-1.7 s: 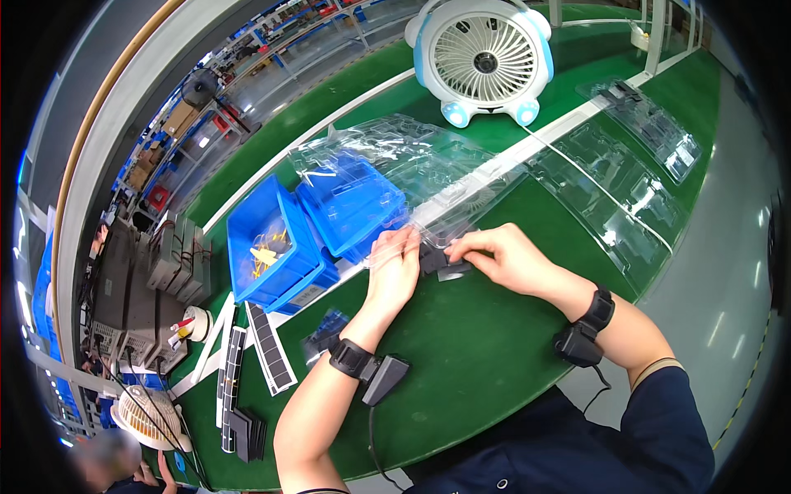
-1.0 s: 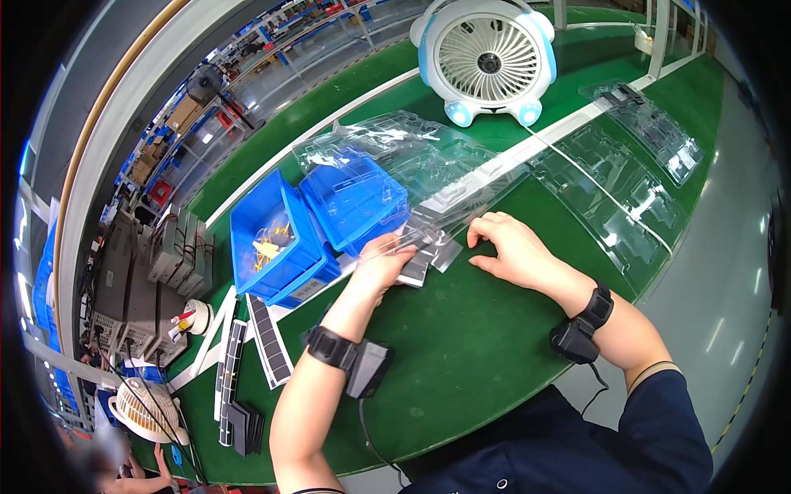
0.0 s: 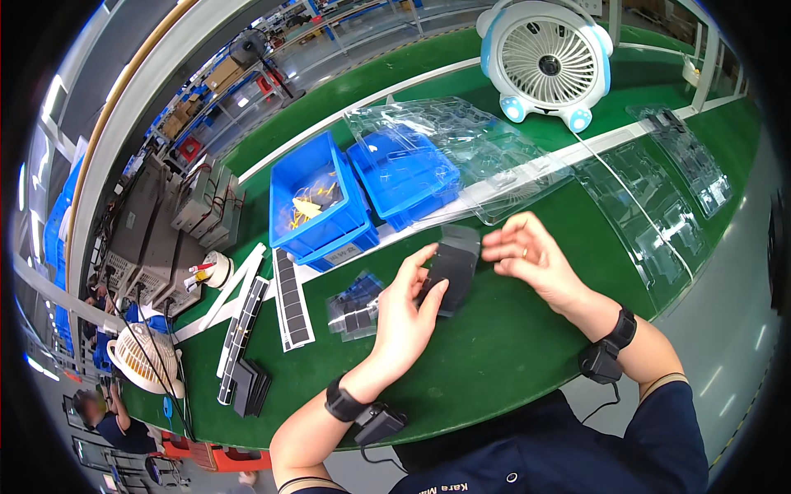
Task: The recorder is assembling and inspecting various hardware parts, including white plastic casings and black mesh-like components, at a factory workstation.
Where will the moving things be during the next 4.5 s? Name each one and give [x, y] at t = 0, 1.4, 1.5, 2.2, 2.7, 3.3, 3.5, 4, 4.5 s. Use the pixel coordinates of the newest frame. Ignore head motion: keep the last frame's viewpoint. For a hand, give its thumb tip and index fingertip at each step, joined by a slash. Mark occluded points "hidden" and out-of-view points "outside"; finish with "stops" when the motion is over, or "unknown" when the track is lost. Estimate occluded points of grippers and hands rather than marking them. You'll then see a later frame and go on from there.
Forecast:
stack of dark rectangular film sheets: [452, 269] [446, 269] [445, 267] [434, 264] [434, 264] [434, 264] [434, 264] hidden hidden
rubber-banded bundle of white strips with black pads: [242, 338] [242, 338] [242, 338] [242, 338] [240, 341] [192, 336] [266, 333] [379, 238] [402, 202]
loose white strip with black pads: [237, 315] [237, 315] [237, 315] [237, 315] [226, 325] [192, 310] [269, 324] [296, 343] [351, 357]
left hand: [447, 283]/[440, 253] [437, 294]/[411, 257] [432, 294]/[405, 257] [232, 355]/[223, 341] [237, 367]/[225, 355] [219, 384]/[200, 384] [272, 399]/[244, 391] [304, 443]/[287, 416] [319, 460]/[322, 448]
right hand: [500, 270]/[501, 240] [485, 263]/[469, 239] [486, 258]/[469, 234] [462, 271]/[457, 268] [403, 343]/[399, 345] [349, 402]/[343, 395] [305, 360]/[300, 329] [372, 199]/[356, 197] [403, 153]/[378, 158]

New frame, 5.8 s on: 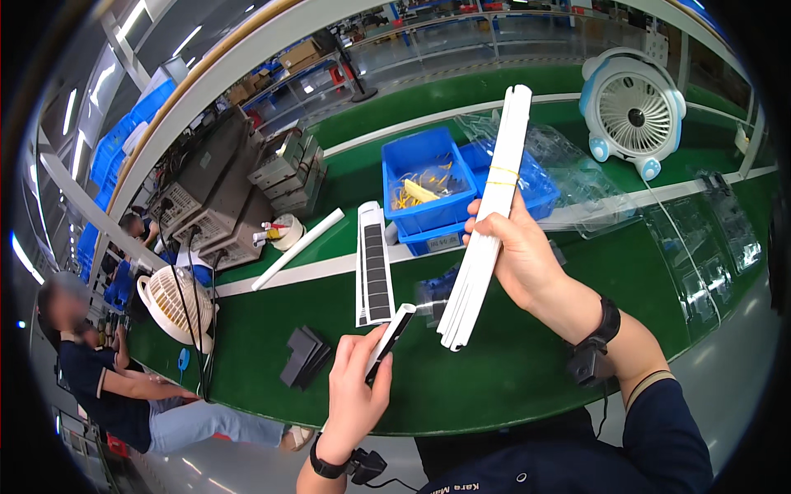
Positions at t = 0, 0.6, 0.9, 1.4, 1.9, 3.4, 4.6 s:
rubber-banded bundle of white strips with black pads: [493, 217] [502, 215] [500, 226] [482, 232] [478, 233] [477, 225] [503, 212]
loose white strip with black pads: [388, 342] [449, 319] [425, 333] [393, 347] [385, 350] [378, 331] hidden
left hand: [386, 361]/[387, 333] [420, 379]/[423, 347] [408, 372]/[407, 337] [373, 375]/[369, 345] [366, 377]/[362, 349] [269, 395]/[284, 369] [367, 266]/[352, 236]
right hand: [476, 222]/[483, 190] [488, 243]/[490, 189] [485, 258]/[490, 180] [481, 241]/[487, 189] [477, 237]/[484, 190] [472, 209]/[486, 185] [485, 212]/[494, 179]

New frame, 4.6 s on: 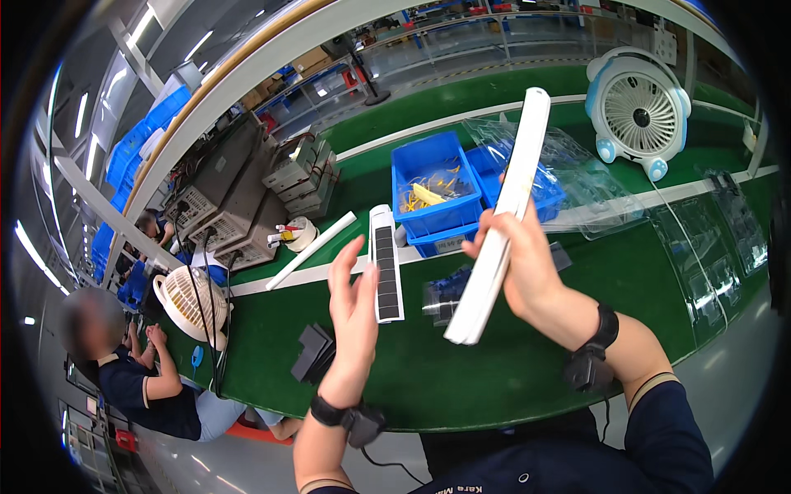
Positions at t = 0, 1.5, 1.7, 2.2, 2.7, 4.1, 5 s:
rubber-banded bundle of white strips with black pads: [508, 216] [585, 165] [583, 167] [579, 160] [581, 163] [564, 170] [569, 166]
blue bin with yellow scraps: [434, 184] [520, 86] [508, 95] [499, 85] [505, 86] [488, 108] [495, 108]
curled white paper strip: [311, 249] [311, 249] [311, 249] [311, 249] [311, 249] [321, 311] [334, 230]
left hand: [376, 268]/[362, 240] [440, 201]/[402, 156] [449, 204]/[408, 164] [433, 206]/[408, 163] [446, 197]/[398, 161] [324, 330]/[332, 302] [412, 186]/[398, 168]
right hand: [488, 217]/[498, 184] [582, 103]/[573, 116] [580, 109]/[569, 120] [587, 98]/[569, 111] [592, 91]/[577, 102] [562, 107]/[546, 111] [562, 109]/[556, 120]

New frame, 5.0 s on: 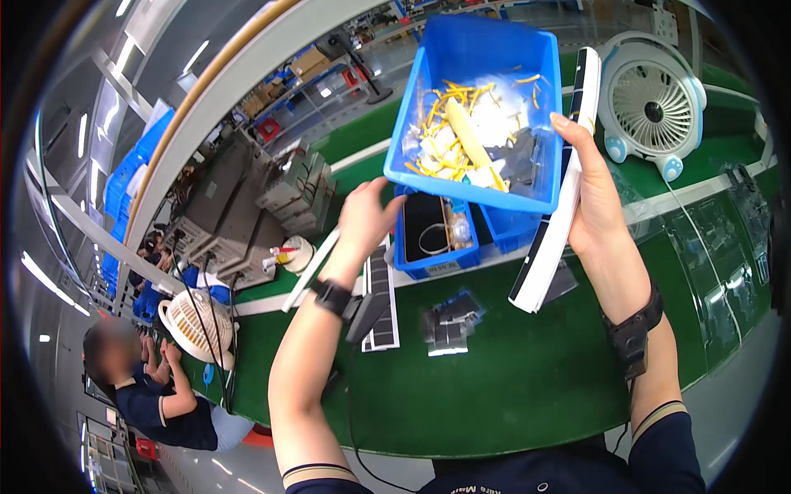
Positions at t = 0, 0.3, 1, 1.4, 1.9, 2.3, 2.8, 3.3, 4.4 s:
rubber-banded bundle of white strips with black pads: [567, 185] [555, 190] [554, 195] [553, 198] [548, 197] [545, 197] [544, 199] [541, 201] [523, 199]
blue bin with yellow scraps: [477, 116] [464, 126] [463, 137] [461, 142] [459, 142] [458, 142] [457, 143] [456, 145] [415, 182]
left hand: [399, 202]/[384, 183] [448, 218]/[415, 179] [436, 192]/[403, 161] [433, 189]/[403, 163] [428, 186]/[401, 163] [424, 180]/[400, 161] [426, 177]/[406, 163] [417, 175]/[405, 165] [370, 199]/[375, 189]
right hand: [556, 115]/[551, 127] [545, 120]/[535, 136] [540, 128]/[532, 141] [534, 132]/[525, 142] [533, 133]/[524, 144] [532, 134]/[522, 146] [529, 133]/[519, 146] [525, 136]/[516, 145] [502, 147]/[502, 160]

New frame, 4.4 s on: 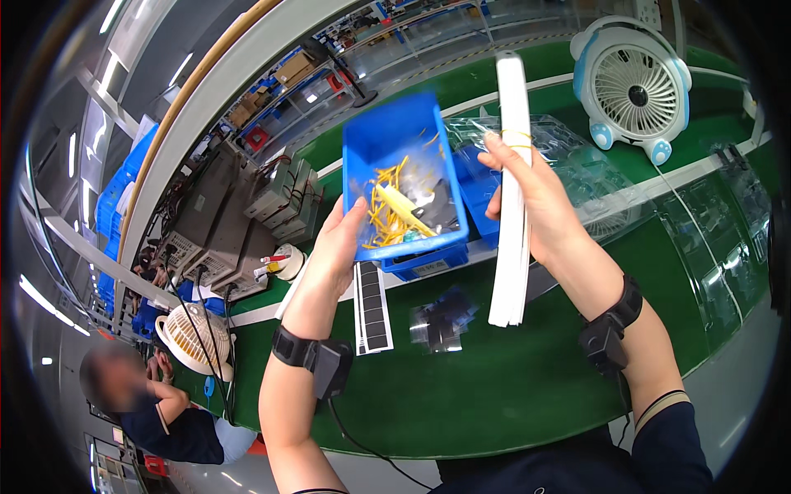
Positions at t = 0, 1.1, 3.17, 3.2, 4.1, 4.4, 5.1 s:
rubber-banded bundle of white strips with black pads: [514, 191] [495, 223] [299, 321] stops
blue bin with yellow scraps: [404, 180] [412, 202] stops
left hand: [361, 200]/[366, 190] [471, 351]/[438, 287] [296, 391]/[286, 382] [297, 391]/[287, 382] [286, 388]/[281, 382] stops
right hand: [487, 140]/[489, 153] [467, 231]/[461, 227] [440, 423]/[437, 420] [441, 422]/[438, 420] [429, 419]/[427, 416] [431, 418]/[431, 416] [424, 424]/[420, 422]

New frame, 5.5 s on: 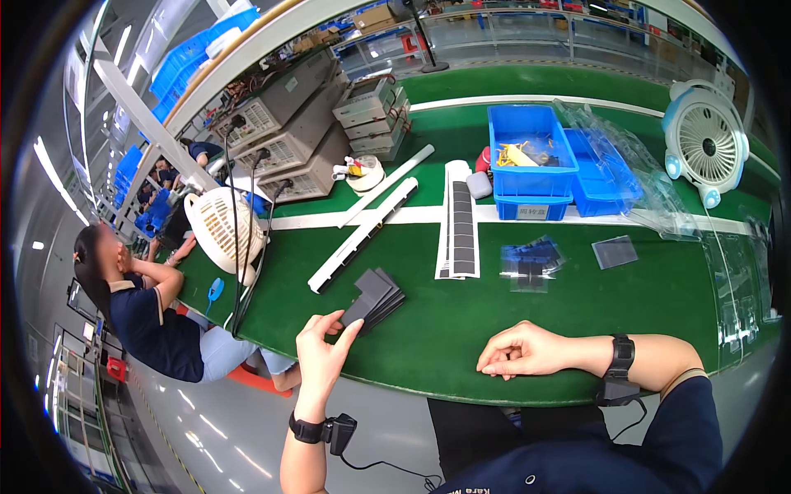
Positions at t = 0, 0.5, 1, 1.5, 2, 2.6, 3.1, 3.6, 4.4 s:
black L-shaped sheet: [368, 295] [369, 292] [368, 294] [470, 318] [481, 315] [474, 321] [473, 325] [476, 324] [489, 324]
left hand: [353, 321]/[339, 313] [359, 318]/[343, 303] [352, 308]/[343, 305] [452, 333]/[449, 324] [474, 327]/[473, 321] [467, 328]/[453, 294] [449, 333]/[442, 316] [449, 331]/[443, 319] [451, 330]/[448, 321]
right hand: [489, 371]/[481, 371] [493, 357]/[485, 357] [491, 357]/[482, 357] [492, 311]/[487, 306] [490, 321]/[485, 317] [493, 320]/[487, 307] [495, 324]/[488, 300] [494, 326]/[487, 305] [483, 318]/[482, 312]

